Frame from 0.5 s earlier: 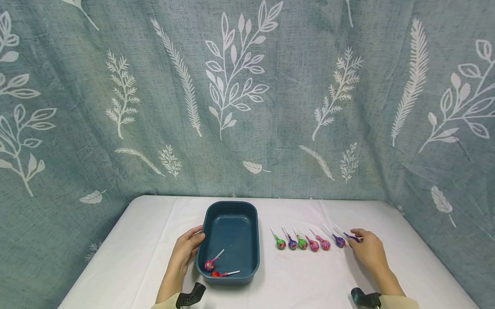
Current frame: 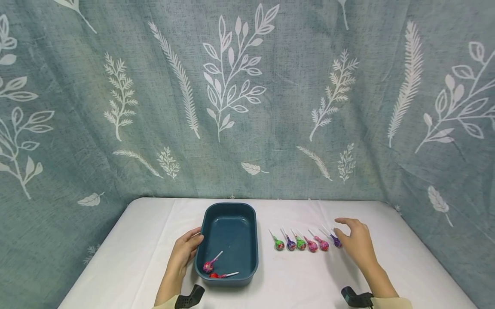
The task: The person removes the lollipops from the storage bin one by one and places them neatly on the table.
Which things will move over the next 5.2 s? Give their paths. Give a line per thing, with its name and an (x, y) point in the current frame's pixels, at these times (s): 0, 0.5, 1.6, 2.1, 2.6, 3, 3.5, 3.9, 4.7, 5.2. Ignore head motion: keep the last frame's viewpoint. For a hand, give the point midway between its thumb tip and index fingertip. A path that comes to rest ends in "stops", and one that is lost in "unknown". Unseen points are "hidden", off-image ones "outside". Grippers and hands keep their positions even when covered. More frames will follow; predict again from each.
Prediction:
red lollipop: (214, 276) (214, 276) (214, 276) (214, 276) (214, 272) (214, 270) (229, 262) (242, 248) (274, 233) (309, 230)
right hand: (338, 223) (285, 220) (220, 262) (220, 268) (222, 271) (223, 270) (234, 262) (247, 248) (277, 234) (310, 229)

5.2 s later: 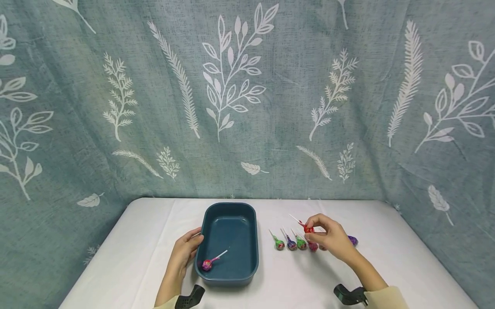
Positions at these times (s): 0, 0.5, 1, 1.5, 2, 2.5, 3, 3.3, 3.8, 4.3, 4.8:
red lollipop: (309, 229) (337, 232) (362, 230) (368, 235) (364, 236) (361, 237) (362, 239) stops
right hand: (310, 228) (336, 229) (358, 225) (366, 231) (364, 233) (362, 234) (363, 235) (363, 233) (349, 224) (307, 219) (255, 220)

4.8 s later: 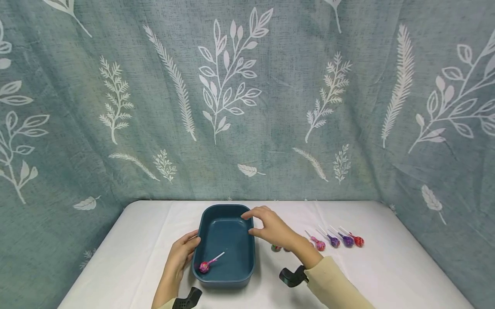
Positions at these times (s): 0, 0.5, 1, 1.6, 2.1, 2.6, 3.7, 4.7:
pink lollipop: (204, 267) (204, 267) (204, 267) (206, 270) (211, 276) (213, 261) (235, 248) (279, 228)
right hand: (252, 221) (224, 231) (214, 255) (215, 266) (220, 272) (220, 261) (239, 249) (279, 227)

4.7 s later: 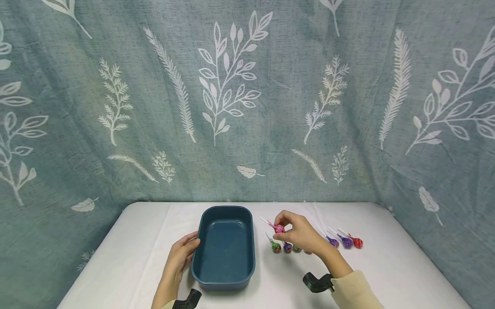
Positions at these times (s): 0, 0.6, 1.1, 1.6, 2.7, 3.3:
pink lollipop: (279, 229) (321, 229) (351, 229) (370, 232) (369, 238) hidden
right hand: (279, 229) (318, 226) (346, 226) (366, 229) (368, 237) unknown

